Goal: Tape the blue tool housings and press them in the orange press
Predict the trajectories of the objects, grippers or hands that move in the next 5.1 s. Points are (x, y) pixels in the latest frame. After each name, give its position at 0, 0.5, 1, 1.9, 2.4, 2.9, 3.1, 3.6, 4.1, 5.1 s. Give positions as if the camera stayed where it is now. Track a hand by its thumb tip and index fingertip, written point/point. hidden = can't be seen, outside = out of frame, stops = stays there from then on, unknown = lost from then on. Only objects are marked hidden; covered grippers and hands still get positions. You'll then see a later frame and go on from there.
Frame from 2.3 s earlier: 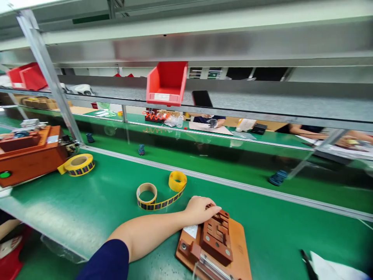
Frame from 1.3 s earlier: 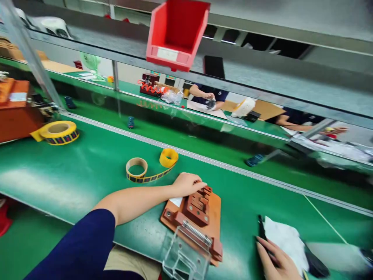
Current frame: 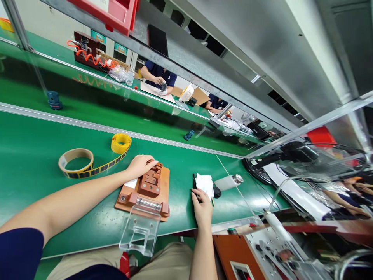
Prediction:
blue tool housing: (189, 135) (189, 135) (189, 135) (189, 135) (189, 135) (186, 130) (184, 130) (160, 147) (159, 159) (153, 170)
clear hinged jig lid: (140, 229) (140, 229) (140, 229) (140, 229) (140, 229) (140, 229) (140, 229) (140, 229) (140, 229) (157, 179)
left hand: (157, 160)/(155, 164) (157, 161)/(155, 164) (157, 161)/(155, 164) (157, 158)/(155, 162) (156, 157)/(155, 160) (156, 159)/(154, 160) (156, 157)/(157, 158) (151, 141)/(156, 149) (158, 150)/(157, 151) (146, 165)/(149, 168)
right hand: (194, 193)/(192, 190) (193, 193)/(192, 190) (193, 193)/(192, 190) (192, 176)/(190, 172) (182, 139)/(187, 133) (183, 133)/(184, 131) (183, 133)/(183, 130) (167, 151)/(168, 149) (152, 171)/(160, 147) (194, 192)/(199, 188)

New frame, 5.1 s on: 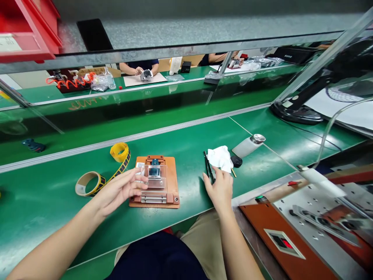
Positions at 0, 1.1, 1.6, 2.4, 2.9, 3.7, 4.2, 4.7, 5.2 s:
black tweezers: (208, 167) (188, 145) (138, 141) (172, 153) (171, 151) (170, 152) (200, 149) (184, 159) (188, 167)
yellow label strip with cardboard core: (106, 171) (104, 180) (106, 186) (107, 181) (102, 178) stops
clear hinged jig lid: (153, 179) (154, 184) (154, 184) (154, 184) (154, 184) (154, 184) (153, 182) (154, 222) (154, 221)
small black label sticker: hidden hidden (120, 163) (155, 171) stops
left hand: (136, 171)/(144, 170) (115, 155)/(112, 156) (116, 164)/(114, 166) (127, 158)/(121, 153) (151, 205)/(157, 192) (157, 203)/(159, 178) (155, 183)/(149, 158) (146, 236)/(158, 234) (143, 233)/(158, 234)
right hand: (205, 172)/(211, 166) (175, 152)/(177, 150) (124, 151)/(129, 148) (161, 160)/(164, 159) (159, 160)/(163, 159) (160, 160)/(162, 160) (186, 156)/(187, 156) (178, 172)/(173, 162) (161, 176)/(153, 173)

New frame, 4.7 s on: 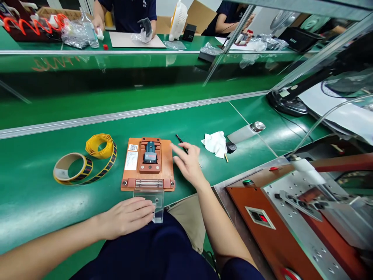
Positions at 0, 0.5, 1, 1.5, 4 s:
blue tool housing: (150, 152) (150, 152) (149, 153) (148, 149) outside
black tweezers: (182, 143) (186, 151) (186, 151) (186, 151) hidden
left hand: (141, 219)/(153, 216) (138, 216)/(153, 216) (141, 220)/(149, 211) (147, 134)/(152, 130) outside
right hand: (175, 156)/(170, 146) (157, 161)/(147, 157) (144, 163)/(155, 152) (150, 162)/(155, 150) outside

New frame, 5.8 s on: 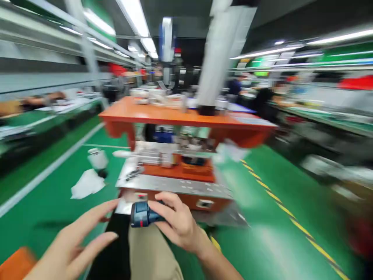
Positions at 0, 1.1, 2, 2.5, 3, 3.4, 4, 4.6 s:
black tweezers: hidden (61, 230) (47, 226) (46, 227) (48, 226) (48, 226) (44, 229) (48, 223)
right hand: (161, 220)/(151, 205) (64, 236)/(64, 226) (45, 232)/(54, 224) (49, 229)/(55, 223) (51, 228)/(57, 222) (51, 229)/(57, 223) (54, 228)/(55, 223) (59, 222)/(61, 218)

